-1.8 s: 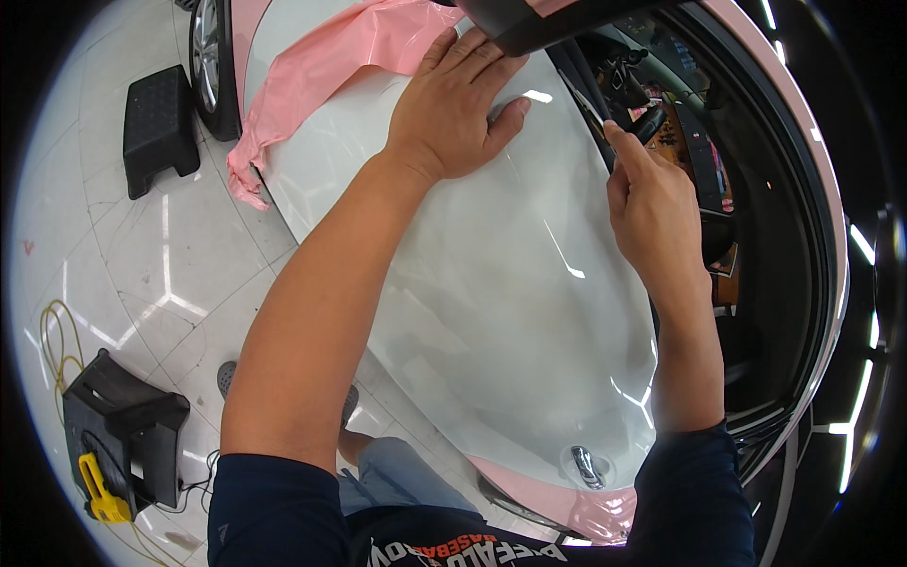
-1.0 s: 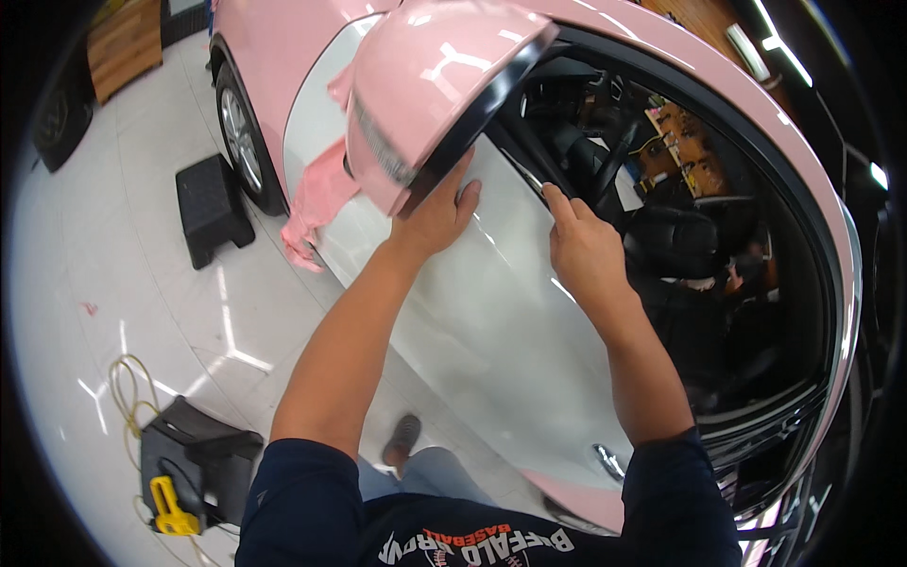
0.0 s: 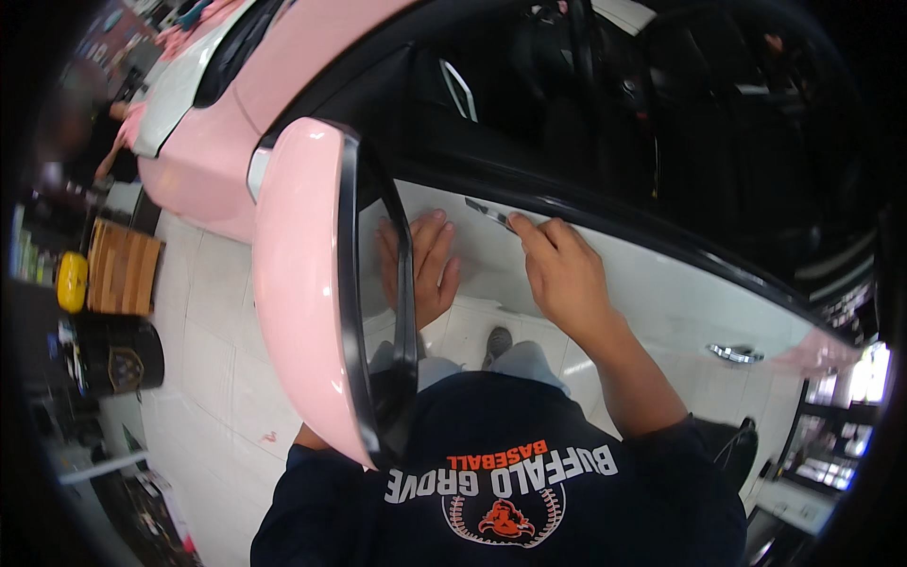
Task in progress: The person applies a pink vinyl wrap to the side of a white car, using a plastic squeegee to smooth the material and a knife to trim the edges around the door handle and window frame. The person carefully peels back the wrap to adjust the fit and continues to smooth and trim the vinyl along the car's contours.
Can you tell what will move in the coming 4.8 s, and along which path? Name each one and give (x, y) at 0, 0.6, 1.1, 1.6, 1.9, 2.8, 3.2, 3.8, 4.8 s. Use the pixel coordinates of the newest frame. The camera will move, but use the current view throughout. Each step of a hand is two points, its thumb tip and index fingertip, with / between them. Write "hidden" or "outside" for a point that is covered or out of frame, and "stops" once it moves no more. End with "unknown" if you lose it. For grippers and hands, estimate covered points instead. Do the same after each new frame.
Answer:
slim metal utility knife: (496, 217) (483, 220) (481, 221) (477, 221) (478, 220) (538, 231) (540, 232) (473, 222) (471, 216)
left hand: (447, 262)/(446, 225) (452, 258)/(456, 220) (450, 259)/(456, 222) (447, 259)/(454, 223) (450, 257)/(455, 220) (476, 250)/(467, 207) (483, 248)/(468, 208) (450, 264)/(455, 225) (451, 259)/(452, 220)
right hand: (529, 259)/(513, 220) (509, 263)/(501, 224) (506, 262)/(497, 224) (508, 263)/(496, 224) (504, 264)/(496, 226) (547, 260)/(541, 230) (550, 253)/(541, 223) (501, 265)/(494, 223) (494, 255)/(489, 216)

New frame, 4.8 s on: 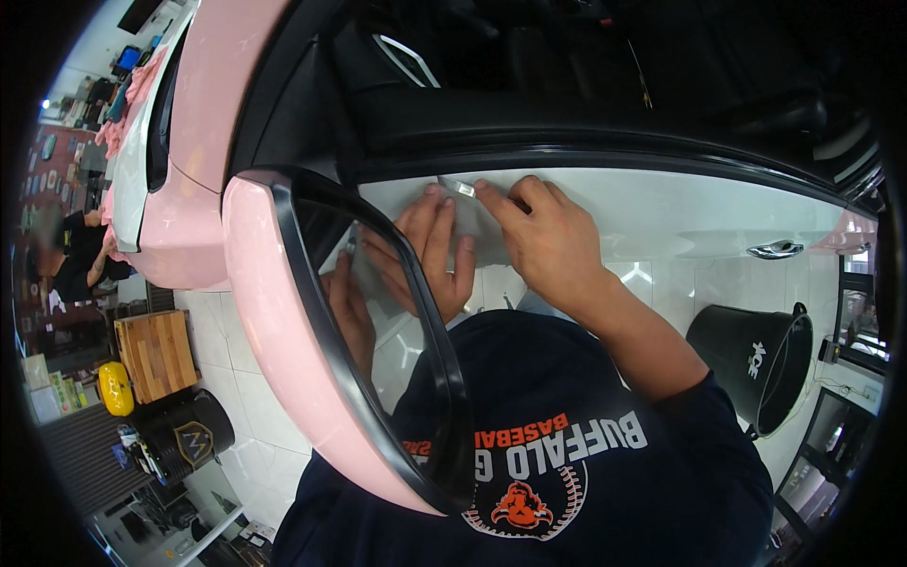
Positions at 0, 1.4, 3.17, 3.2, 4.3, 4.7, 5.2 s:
slim metal utility knife: (466, 190) (473, 186) (469, 195) (473, 192) (437, 227) (450, 295) (489, 312)
left hand: (462, 239)/(448, 200) (461, 219)/(434, 181) (451, 229)/(420, 200) (451, 226)/(420, 197) (389, 272)/(385, 241) (420, 316)/(424, 300) (409, 348)/(411, 333)
right hand: (506, 223)/(486, 184) (517, 225)/(497, 183) (507, 226)/(486, 190) (509, 222)/(489, 185) (479, 250)/(457, 219) (473, 303)/(463, 291) (521, 317)/(510, 307)

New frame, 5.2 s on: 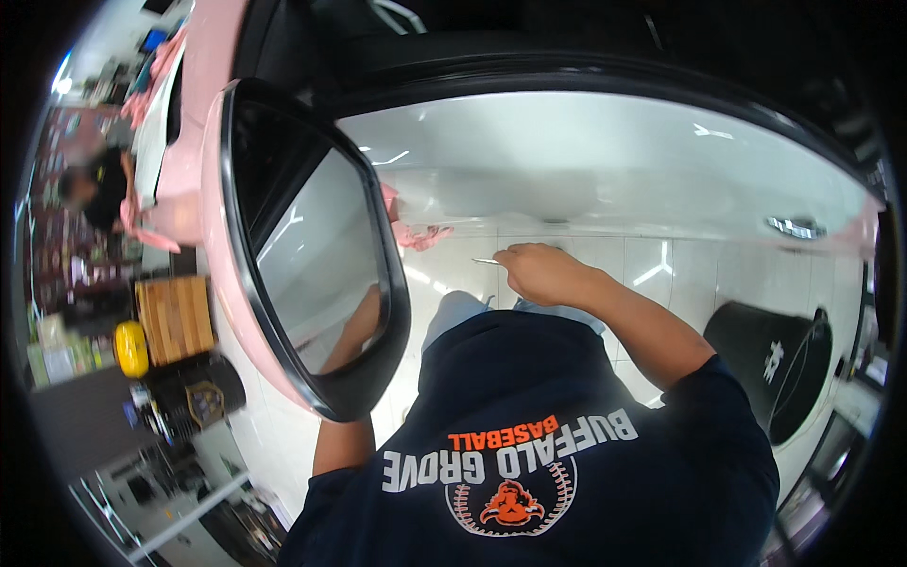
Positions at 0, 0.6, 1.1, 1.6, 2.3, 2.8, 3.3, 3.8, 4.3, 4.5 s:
slim metal utility knife: (489, 261) (512, 379) (559, 382) (528, 337) (347, 248) (324, 243) (272, 351) (270, 296) (279, 233) (282, 263)
left hand: (400, 285)/(404, 271) (396, 210)/(392, 183) (363, 208)/(353, 189) (327, 246)/(323, 222) (183, 132)/(180, 111) (208, 100)/(214, 78) (222, 86)/(235, 64) (221, 90)/(235, 60) (217, 121)/(222, 89) (219, 118)/(224, 86)
right hand: (521, 269)/(512, 258) (515, 391)/(517, 377) (559, 395)/(564, 380) (526, 354)/(530, 340) (337, 268)/(343, 257) (313, 260)/(320, 250) (266, 352)/(270, 341) (266, 299)/(268, 287) (274, 238)/(273, 226) (280, 266)/(270, 257)

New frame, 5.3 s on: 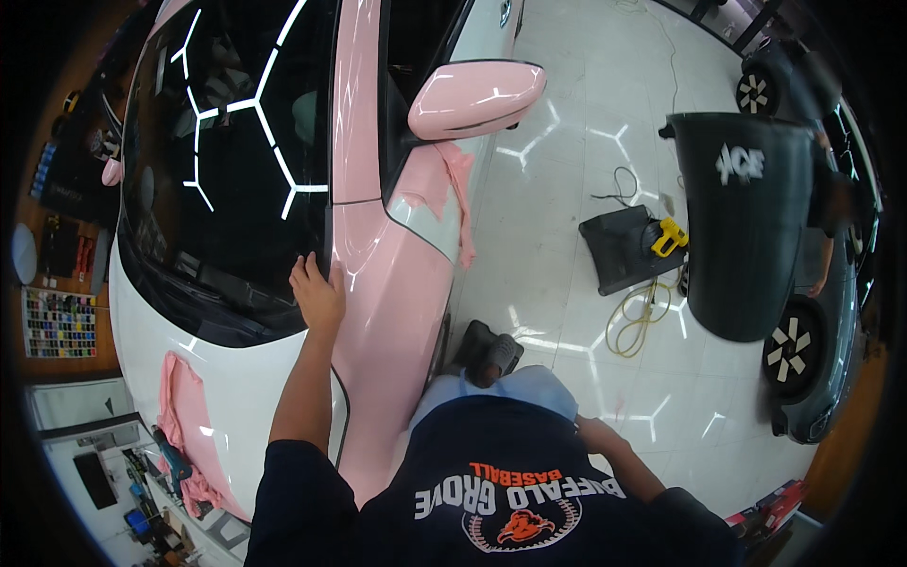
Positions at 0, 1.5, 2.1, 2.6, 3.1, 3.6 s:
crumpled pink vinyl sheet: (455, 173) (452, 191) (445, 193) (446, 203) (455, 214) (456, 206)
left hand: (335, 264)/(311, 253) (293, 144)/(262, 145) (290, 148)/(256, 147) (304, 154)/(271, 149) (328, 151)/(287, 145) (325, 148)/(284, 142)
right hand: (569, 440)/(572, 424) (423, 180)/(435, 161) (446, 174)/(447, 178) (443, 205)/(447, 197) (461, 198)/(461, 183) (462, 179)/(462, 173)

